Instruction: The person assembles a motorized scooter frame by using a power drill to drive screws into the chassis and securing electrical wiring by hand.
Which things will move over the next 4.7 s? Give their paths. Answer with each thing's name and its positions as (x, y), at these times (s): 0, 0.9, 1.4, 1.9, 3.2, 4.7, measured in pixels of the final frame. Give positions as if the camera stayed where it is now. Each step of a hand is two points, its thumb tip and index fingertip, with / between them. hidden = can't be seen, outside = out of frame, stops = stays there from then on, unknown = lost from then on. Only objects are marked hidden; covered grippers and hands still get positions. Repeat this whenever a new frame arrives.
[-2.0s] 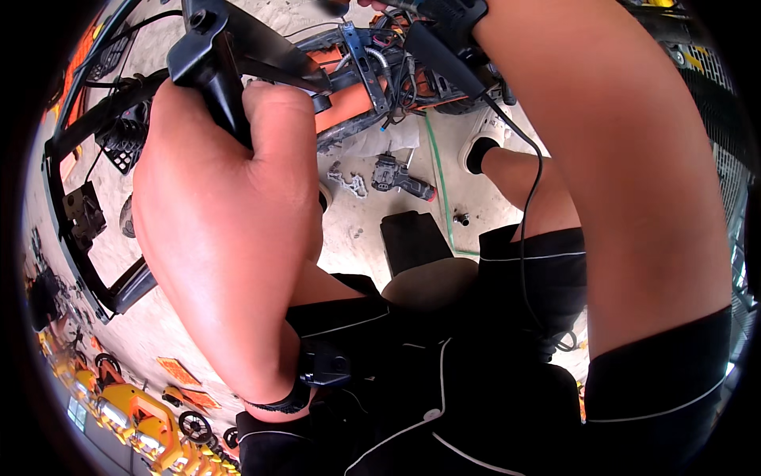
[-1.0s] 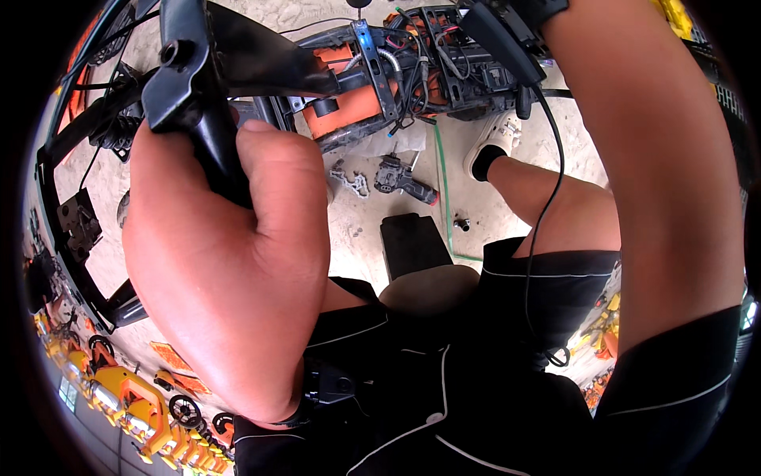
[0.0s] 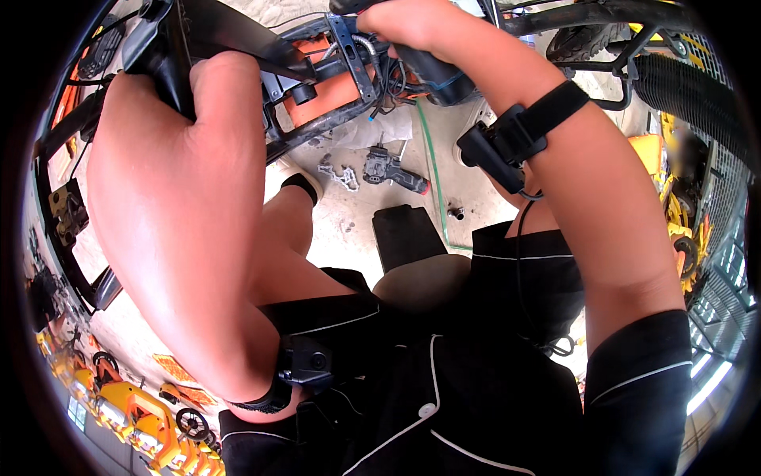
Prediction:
blue cordless power drill: (416, 59) outside (395, 9) (388, 18) (538, 94) (445, 51)
black stripped scooter frame: (354, 64) (335, 39) (343, 30) (345, 44) (376, 13) (347, 45)
left hand: (217, 65)/(185, 121) (218, 99)/(197, 140) (218, 98)/(194, 122) (223, 86)/(186, 121) (174, 163)/(145, 146) (239, 79)/(191, 112)
right hand: (370, 23)/(379, 34) outside/(338, 4) outside/(350, 2) (345, 1)/(354, 3) (526, 83)/(510, 83) (428, 42)/(419, 41)

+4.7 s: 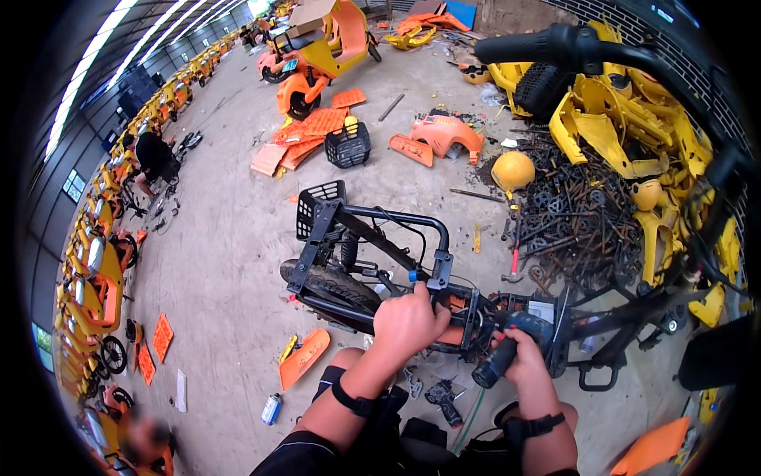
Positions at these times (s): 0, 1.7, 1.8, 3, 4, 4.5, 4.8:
blue cordless power drill: (514, 339) (517, 344) (517, 344) (493, 345) (502, 348) (512, 345) (493, 351)
black stripped scooter frame: (472, 321) (481, 337) (482, 338) (478, 339) (478, 336) (469, 335) (457, 329)
right hand: (508, 331)/(506, 329) (511, 336)/(510, 333) (510, 336)/(510, 333) (483, 340)/(483, 338) (494, 344)/(491, 343) (500, 349)/(498, 346) (479, 356)/(479, 350)

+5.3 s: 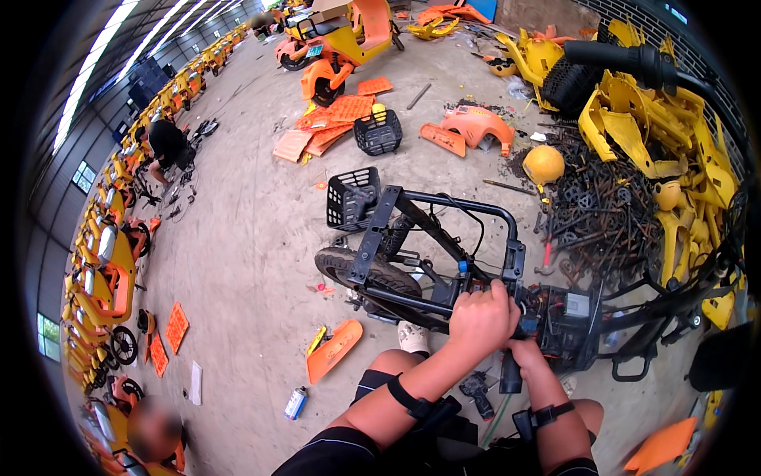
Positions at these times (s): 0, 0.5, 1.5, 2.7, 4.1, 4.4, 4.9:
blue cordless power drill: (517, 343) (516, 344) (544, 351) (535, 361) (522, 358) (540, 362) (546, 353)
right hand: (503, 345)/(503, 341) (504, 346)/(504, 342) (533, 353)/(532, 349) (523, 364)/(526, 353) (511, 356)/(513, 342) (526, 360)/(527, 350) (535, 349)/(532, 347)

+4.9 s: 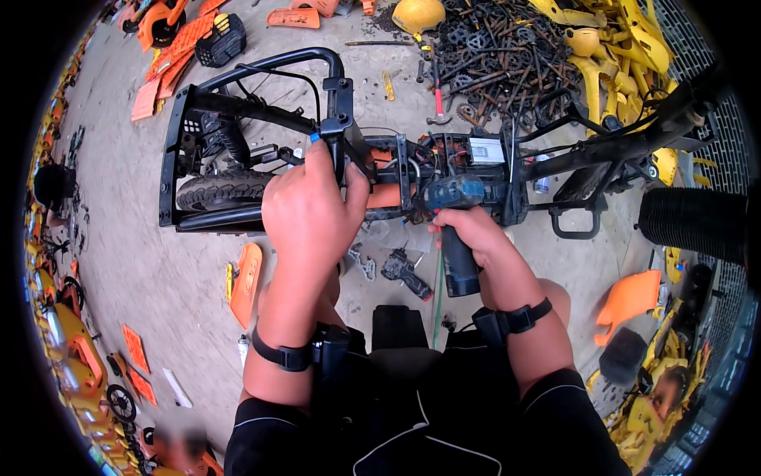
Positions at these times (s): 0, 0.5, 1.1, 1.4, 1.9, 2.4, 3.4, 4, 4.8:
blue cordless power drill: (455, 220) (451, 215) (453, 218) (452, 215) (453, 218) (477, 202) (490, 204) (415, 242) (386, 269)
black stripped scooter frame: (403, 174) (403, 173) (400, 173) (401, 173) (400, 174) (415, 175) (437, 174) (420, 174) (420, 174)
left hand: (348, 168)/(322, 150) (350, 169)/(325, 150) (350, 168)/(324, 156) (350, 167)/(324, 148) (351, 167)/(324, 154) (345, 164)/(318, 147) (329, 164)/(303, 149) (406, 197)/(400, 209) (400, 224)/(399, 234)
right hand: (438, 218)/(434, 216) (432, 210)/(431, 213) (433, 214)/(432, 214) (434, 214)/(432, 214) (432, 220)/(430, 216) (462, 189)/(457, 187) (473, 198)/(467, 198) (437, 257)/(440, 213) (410, 271)/(409, 236)

